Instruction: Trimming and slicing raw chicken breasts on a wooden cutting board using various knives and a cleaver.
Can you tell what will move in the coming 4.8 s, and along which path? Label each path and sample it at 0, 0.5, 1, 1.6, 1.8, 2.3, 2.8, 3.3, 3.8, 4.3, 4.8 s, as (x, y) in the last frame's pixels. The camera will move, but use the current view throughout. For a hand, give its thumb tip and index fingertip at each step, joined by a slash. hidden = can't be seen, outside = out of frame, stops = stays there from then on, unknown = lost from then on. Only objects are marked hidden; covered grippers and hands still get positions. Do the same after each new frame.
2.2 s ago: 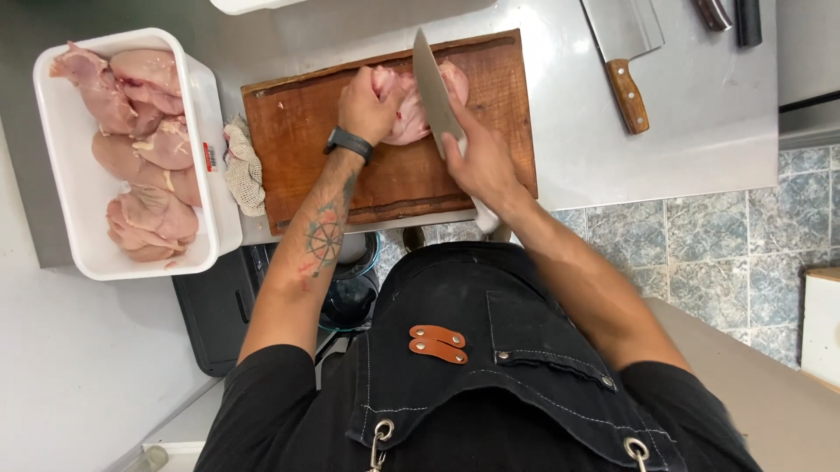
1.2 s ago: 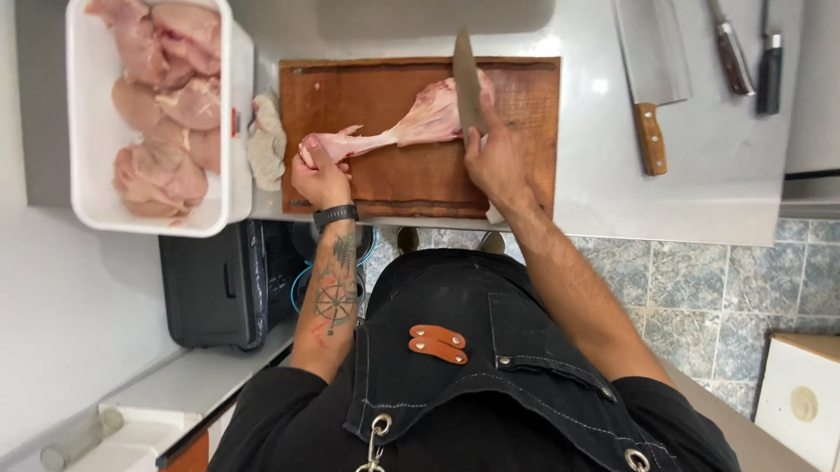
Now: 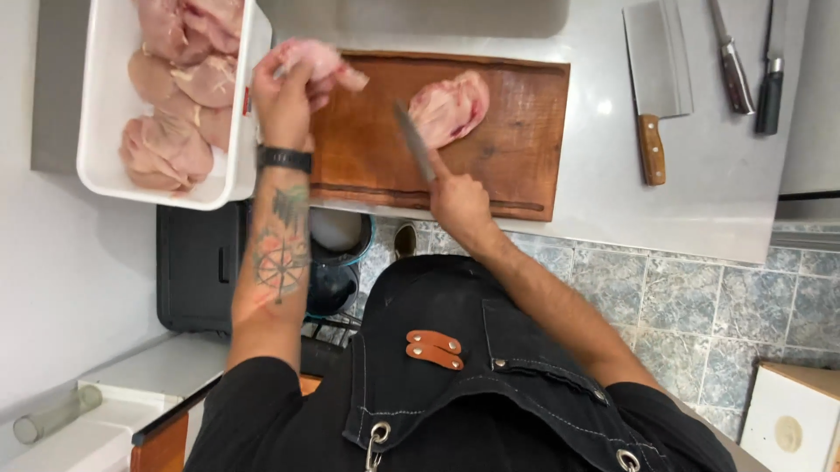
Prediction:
white-handled chef's knife: (425, 167) (477, 172) (438, 157) (424, 153) (423, 153) (443, 200) (509, 186) (520, 198) (510, 167) (470, 165) (458, 166)
raw chicken tenderloin: (315, 62) (399, 127) (401, 121) (395, 115) (394, 114) (394, 119) (394, 120) (391, 127) (391, 127) (390, 110) (396, 120)
small chicken scrap: hidden hidden hidden hidden hidden hidden (442, 163) (453, 174) (321, 155) (321, 86) (321, 86)
left hand: (311, 59)/(297, 45) (404, 163)/(402, 153) (406, 142)/(404, 143) (401, 141)/(403, 139) (401, 137)/(403, 138) (386, 133)/(387, 134) (408, 148)/(399, 119) (451, 181)/(446, 176) (324, 155)/(318, 141) (401, 127)/(382, 131) (409, 133)/(396, 122)
right hand: (436, 186)/(430, 147) (470, 197)/(481, 162) (451, 203)/(449, 159) (431, 205)/(430, 157) (432, 211)/(426, 157) (442, 229)/(455, 189) (503, 210)/(524, 179) (512, 214)/(533, 182) (511, 195)/(528, 160) (466, 185)/(479, 168) (457, 182)/(473, 155)

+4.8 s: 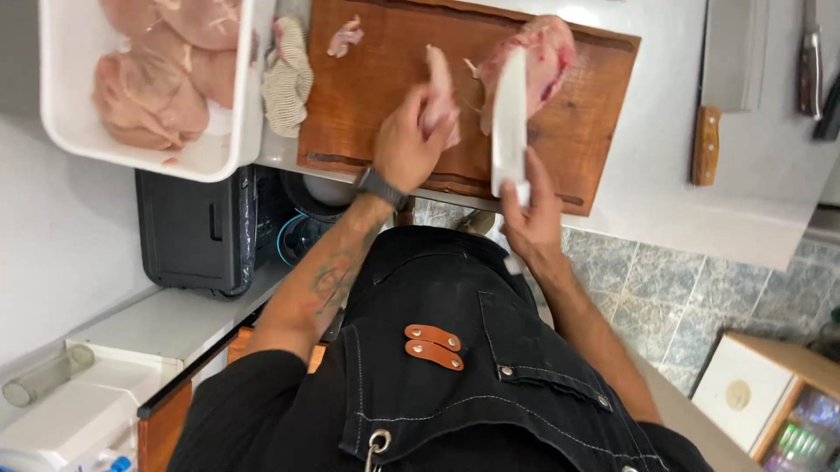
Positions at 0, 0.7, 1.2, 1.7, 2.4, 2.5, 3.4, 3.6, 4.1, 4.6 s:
white-handled chef's knife: (509, 160) (462, 135) (458, 174) (467, 210) (525, 250) (546, 261) (539, 94) (528, 119) (517, 173) (543, 191)
raw chicken tenderloin: (438, 94) (445, 122) (445, 122) (445, 122) (445, 134) (437, 113) (420, 63) stops
left hand: (454, 114)/(438, 96) (453, 146)/(433, 88) (449, 141)/(433, 88) (438, 127)/(434, 86) (446, 111)/(447, 88) (436, 87)/(433, 55) (522, 152)/(511, 65) (524, 151)/(509, 64) (522, 148)/(509, 61) (472, 108)/(469, 98)
right hand: (508, 181)/(526, 147) (457, 160)/(475, 121) (458, 201)/(473, 164) (470, 238)/(484, 216) (536, 286)/(541, 269) (546, 284)/(557, 267) (536, 112)/(559, 66) (530, 143)/(547, 102) (517, 189)/(530, 148) (546, 221)/(563, 175)

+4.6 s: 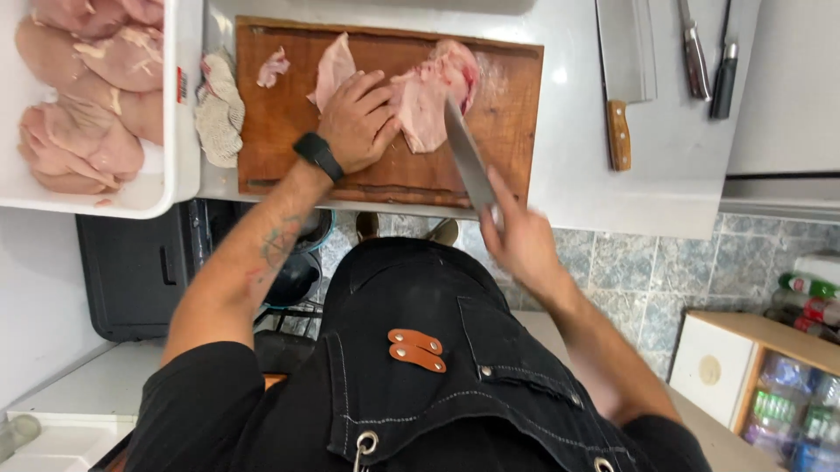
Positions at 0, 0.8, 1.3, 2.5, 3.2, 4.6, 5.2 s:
white-handled chef's knife: (476, 186) (451, 131) (476, 220) (436, 162) (475, 172) (492, 126) (469, 188)
thin raw chicken slice: hidden hidden (407, 96) (405, 100) (332, 42) (350, 77) (350, 77)
left hand: (400, 117)/(397, 109) (429, 129)/(426, 83) (424, 119)/(421, 78) (407, 131)/(408, 119) (341, 71)/(339, 7) (460, 206)/(477, 125) (461, 197)/(477, 119)
right hand: (484, 213)/(492, 169) (453, 158)/(461, 115) (489, 240)/(477, 200) (435, 189)/(441, 148) (472, 196)/(488, 163) (477, 154)/(505, 112) (465, 203)/(481, 165)

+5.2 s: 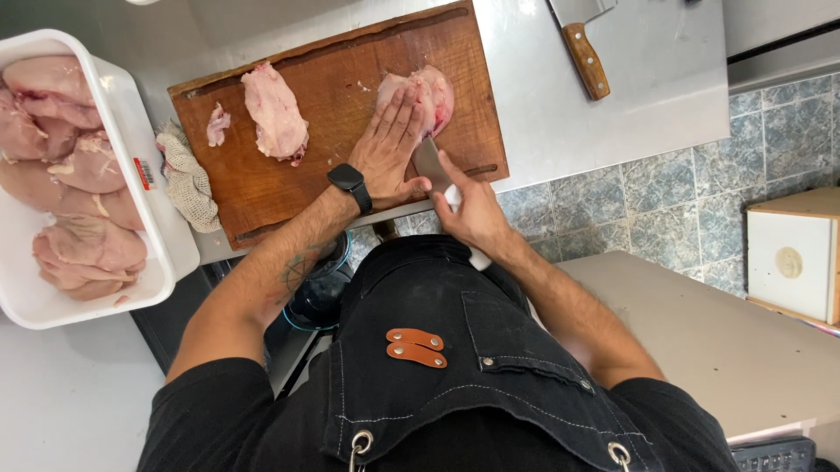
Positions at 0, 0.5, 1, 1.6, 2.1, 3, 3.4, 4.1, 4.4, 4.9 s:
white-handled chef's knife: (437, 177) (483, 233) (411, 106) (432, 175) (445, 187) (454, 121) (451, 176) (473, 208) (426, 121) (432, 187)
thin raw chicken slice: hidden (388, 96) (377, 114) (351, 113) (265, 68) (270, 109) stops
left hand: (432, 189)/(421, 106) (388, 104)/(387, 72) (381, 107)/(369, 92) (337, 105)/(331, 94) (246, 91)/(250, 100) (440, 183)/(438, 101) (437, 182)/(440, 101) (379, 78)/(381, 95) (388, 99)/(372, 85) (366, 108)/(363, 93)
right hand: (437, 194)/(442, 150) (499, 259)/(476, 225) (410, 137)/(417, 91) (441, 198)/(437, 151) (448, 215)/(456, 163) (450, 147)/(466, 102) (449, 194)/(456, 148) (480, 236)/(478, 186) (422, 148)/(431, 96) (444, 208)/(441, 164)

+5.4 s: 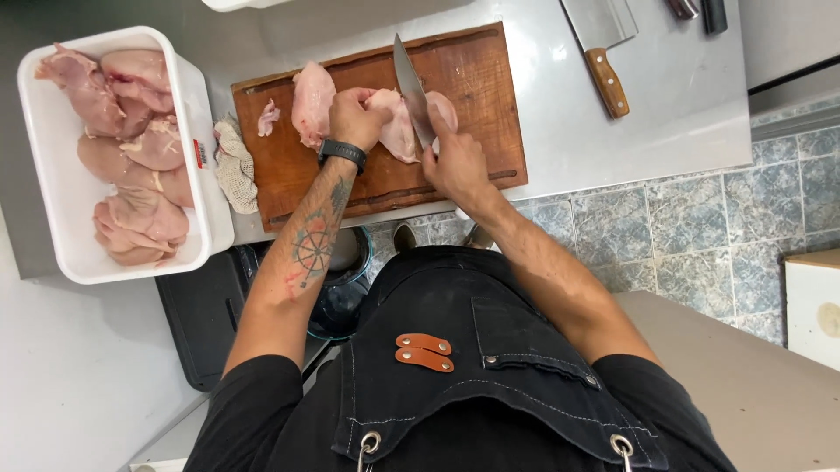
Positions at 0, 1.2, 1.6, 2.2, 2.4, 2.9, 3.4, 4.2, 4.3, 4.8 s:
white-handled chef's knife: (423, 126) (520, 148) (542, 179) (499, 166) (510, 162) (494, 153) (490, 165) (482, 190) (488, 195) (498, 211)
large raw chicken breast: (440, 113) (440, 113) (440, 141) (455, 127) (472, 128) stops
thin raw chicken slice: (395, 125) (320, 106) stops
left hand: (383, 112)/(381, 99) (365, 198)/(375, 180) (443, 149)/(436, 137) (449, 138)/(439, 106) (475, 146)/(478, 110) (465, 128)/(453, 89) (463, 132)/(459, 92) (462, 134)/(458, 90) (462, 134)/(459, 88) (444, 144)/(436, 144)
right hand: (429, 149)/(432, 102) (506, 180)/(530, 143) (539, 206)/(533, 198) (493, 190)/(509, 152) (502, 177)/(523, 147) (491, 170)/(506, 140) (487, 182)/(502, 154) (487, 212)/(491, 178) (493, 216)/(494, 179) (509, 232)/(500, 199)

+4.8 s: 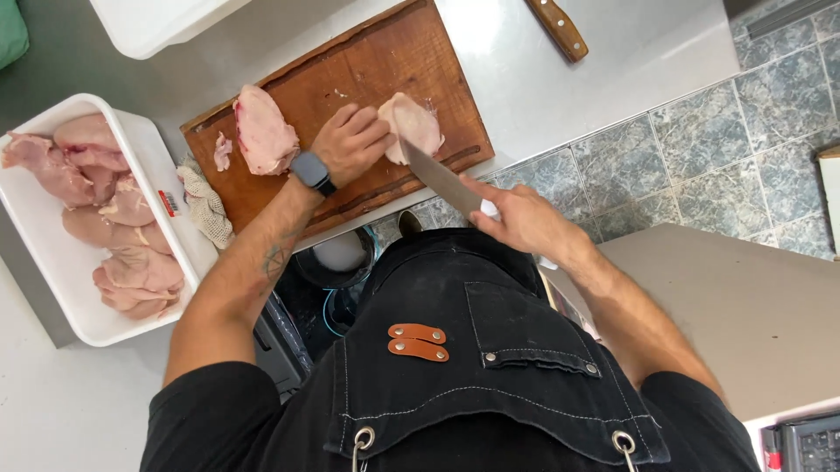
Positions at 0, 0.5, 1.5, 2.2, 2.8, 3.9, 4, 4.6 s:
white-handled chef's knife: (462, 195) (526, 99) (280, 97) (195, 112) (464, 43) (487, 47) (479, 44) (256, 138)
off-white mesh cloth: (205, 205) (205, 205) (205, 205) (201, 201) (344, 136) (340, 108) (309, 137) (278, 140)
large raw chicken breast: (411, 127) (427, 127) (237, 151) (166, 265) stops
left hand: (395, 137)/(387, 138) (426, 113)/(423, 97) (204, 159)/(226, 159) (205, 243)/(178, 230) (387, 139)/(345, 116) (371, 113)/(342, 101) (339, 144)/(310, 136) (216, 151)/(239, 129)
right hand: (477, 215)/(462, 182) (543, 130)/(536, 104) (308, 105)/(280, 95) (215, 123)/(219, 107) (485, 73)/(474, 84) (491, 81)/(468, 108) (487, 82)/(464, 107) (305, 176)/(280, 148)

